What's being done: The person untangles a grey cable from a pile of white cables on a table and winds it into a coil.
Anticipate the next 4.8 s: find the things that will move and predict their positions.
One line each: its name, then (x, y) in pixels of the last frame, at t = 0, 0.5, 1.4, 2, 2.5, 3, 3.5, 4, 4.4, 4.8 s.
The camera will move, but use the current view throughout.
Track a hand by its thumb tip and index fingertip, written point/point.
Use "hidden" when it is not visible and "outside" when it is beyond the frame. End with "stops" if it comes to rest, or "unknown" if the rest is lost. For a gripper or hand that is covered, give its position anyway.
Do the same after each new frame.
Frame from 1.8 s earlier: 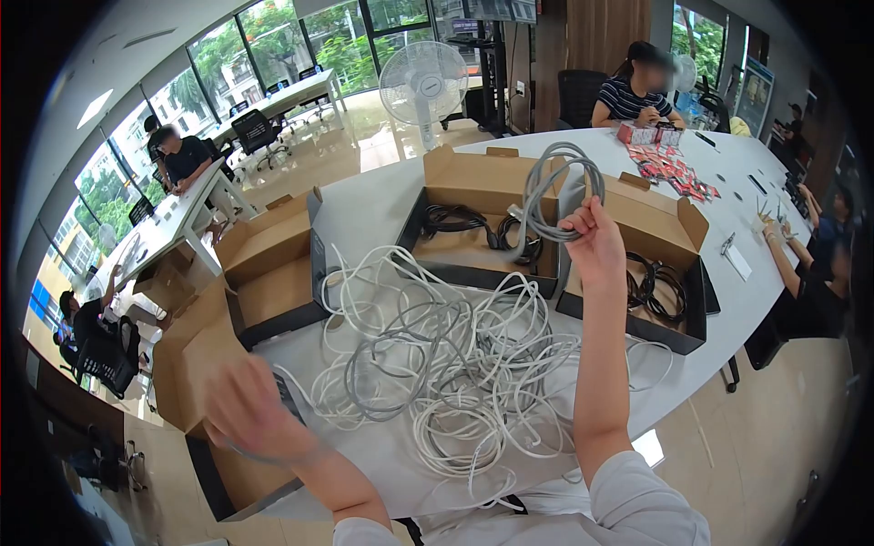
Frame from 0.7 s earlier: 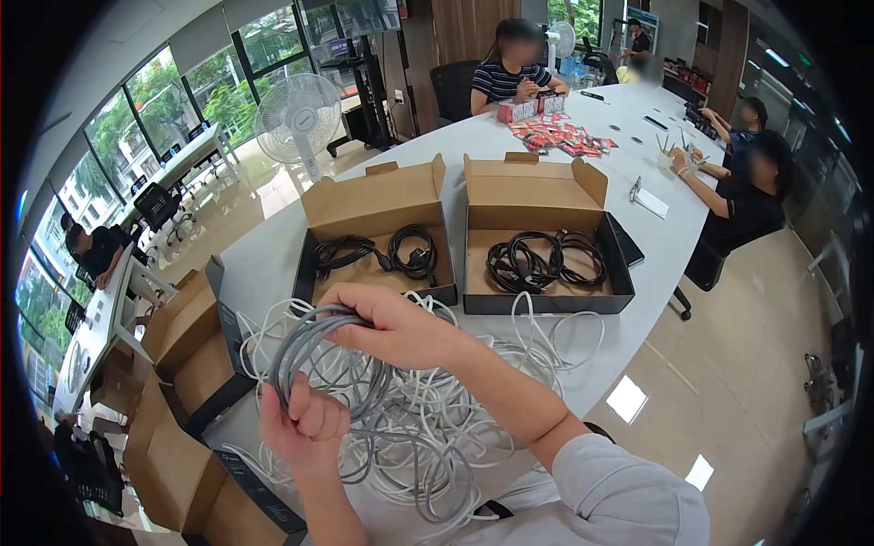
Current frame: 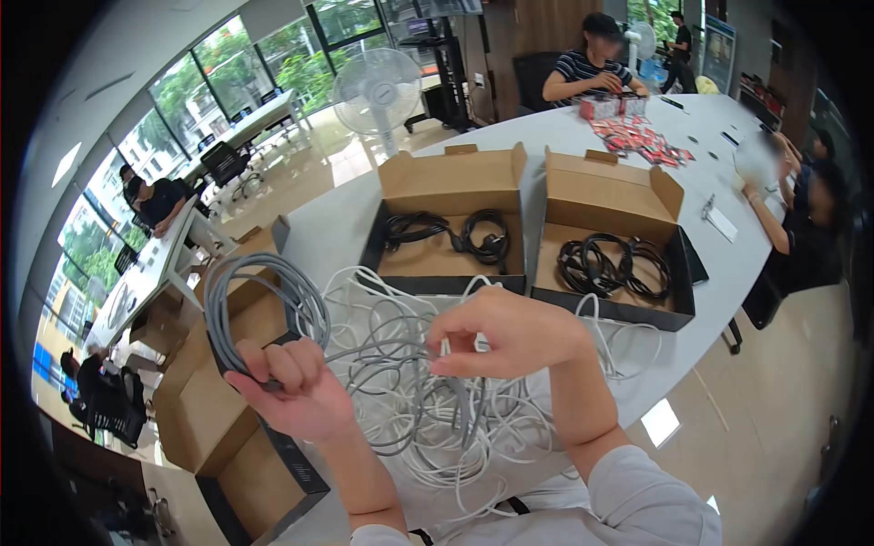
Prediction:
grey cable: (268, 317) (246, 326) (220, 328) (202, 354) (314, 335) (431, 315) (392, 292) (363, 281) (282, 289) (274, 300)
left hand: (227, 374)/(267, 379) (206, 395)/(249, 401) (186, 382)/(215, 391) (204, 419)/(237, 404) (328, 434)/(341, 400) (444, 382)/(424, 376) (433, 343)/(414, 340) (398, 302)/(394, 308) (265, 317)/(297, 320) (218, 346)/(252, 353)
right hand: (441, 368)/(446, 347) (412, 290)/(408, 321) (446, 386)/(399, 334) (423, 426)/(413, 415) (421, 292)/(389, 294) (467, 264)/(427, 263) (431, 289)/(415, 247) (402, 306)/(384, 252) (401, 344)/(376, 297) (381, 342)/(389, 363)

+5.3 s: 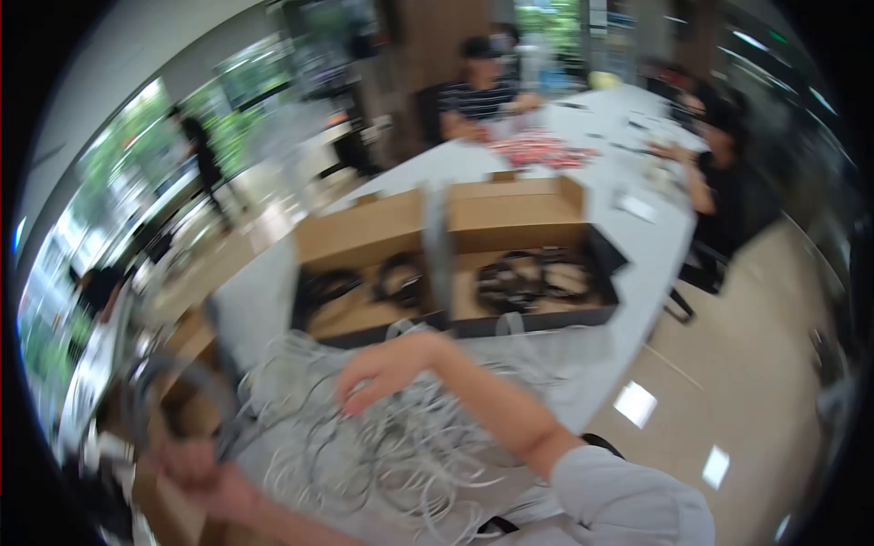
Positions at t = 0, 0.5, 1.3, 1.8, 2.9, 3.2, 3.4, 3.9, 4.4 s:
grey cable: (182, 407) (235, 395) (333, 369) (329, 363) (326, 358) (329, 362) (340, 362) (330, 373) (353, 394)

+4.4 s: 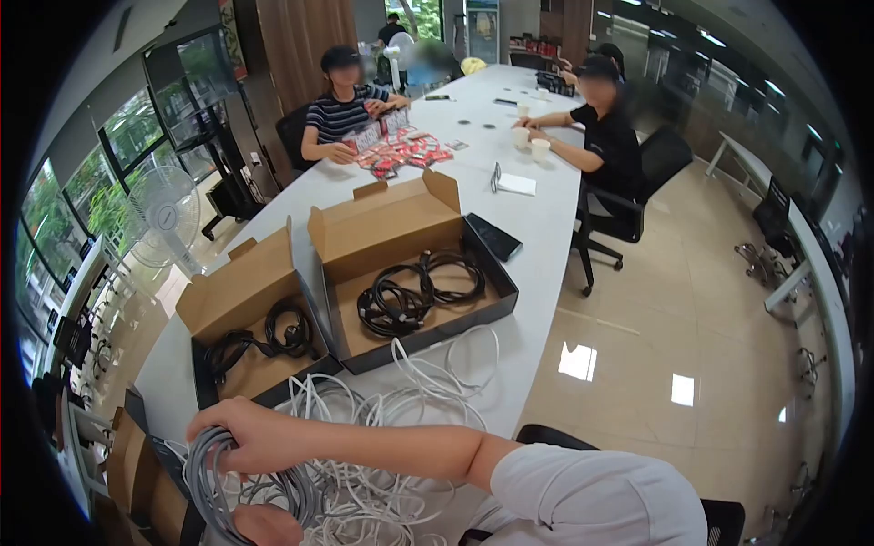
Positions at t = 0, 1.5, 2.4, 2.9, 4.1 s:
grey cable: (246, 485) (221, 495) (233, 467) (252, 468) (161, 498)
left hand: outside (216, 487)/(186, 466) (208, 524)/(278, 541) (267, 519)/(296, 529) (146, 543)/outside
right hand: (221, 468)/(199, 439) (228, 475)/(194, 460) (216, 423)/(209, 411) (238, 427)/(211, 405) (259, 525)/(234, 492)

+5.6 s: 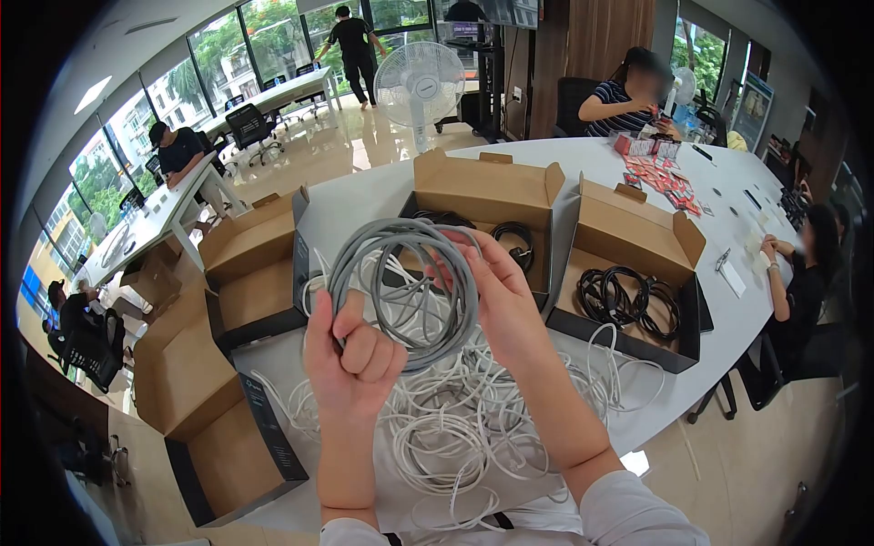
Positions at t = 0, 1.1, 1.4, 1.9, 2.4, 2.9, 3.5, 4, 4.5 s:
grey cable: (404, 293) (453, 319) (458, 320) (468, 320) (454, 312) (459, 288) (450, 314) (395, 286) (325, 272)
left hand: (314, 290)/(335, 333) (421, 339)/(425, 379) (424, 336)/(435, 351) (417, 304)/(408, 289) (384, 295)/(393, 274) (460, 351)/(449, 327) (441, 351)/(452, 331) (368, 274)/(388, 278) (265, 276)/(283, 278)
right hand: (471, 246)/(449, 239) (472, 293)/(466, 265) (476, 291)/(455, 263) (489, 283)/(472, 253) (487, 275)/(469, 209) (499, 259)/(529, 190) (448, 282)/(496, 197) (448, 320)/(455, 215) (592, 221)/(557, 231)

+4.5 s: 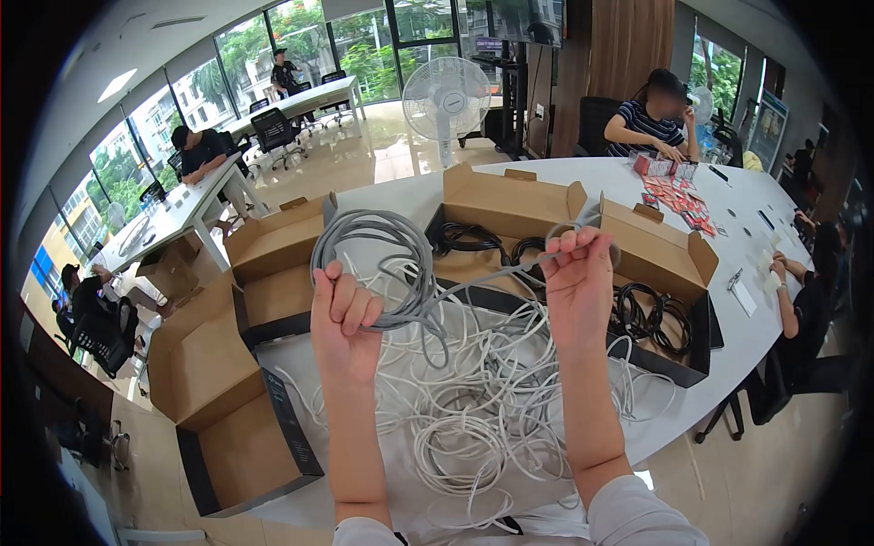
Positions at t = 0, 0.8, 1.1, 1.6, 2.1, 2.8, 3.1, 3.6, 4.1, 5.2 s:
grey cable: (376, 270) (209, 297) (233, 288) (297, 283) (418, 289) (509, 334) (495, 331) (487, 317) (380, 283) (463, 289)
left hand: (313, 271)/(332, 273) (178, 339)/(184, 347) (193, 332)/(206, 338) (230, 322)/(269, 338) (333, 287)/(359, 321) (444, 295)/(452, 343) (439, 294)/(457, 339) (410, 292)/(429, 333) (290, 312)/(332, 334) (380, 284)/(410, 326)
right hand: (615, 236)/(584, 244) (636, 233)/(618, 234) (519, 281)/(506, 280) (431, 324)/(413, 360) (506, 252)/(470, 272) (532, 297)/(492, 286) (505, 334)/(496, 312) (489, 317)/(483, 293) (499, 297)/(449, 267) (497, 289)/(526, 226)

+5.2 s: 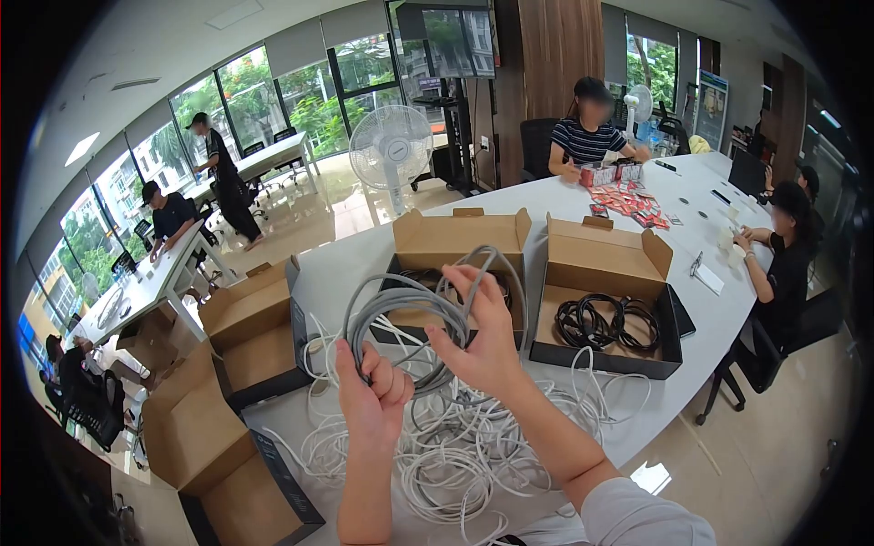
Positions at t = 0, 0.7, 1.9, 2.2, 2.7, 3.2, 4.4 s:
grey cable: (407, 334) (452, 361) (450, 375) (451, 374) (460, 379) (461, 374) (446, 337)
left hand: (336, 340)/(368, 373) (400, 346)/(408, 387) (388, 339)/(418, 339) (403, 352)/(406, 335) (391, 338)/(384, 329) (382, 333)/(394, 333) (382, 374)/(388, 340)
right hand: (438, 330)/(454, 270) (451, 363)/(435, 319) (453, 347)/(443, 328) (457, 337)/(438, 304) (459, 338)/(438, 297) (469, 336)/(445, 290) (468, 305)/(478, 247)

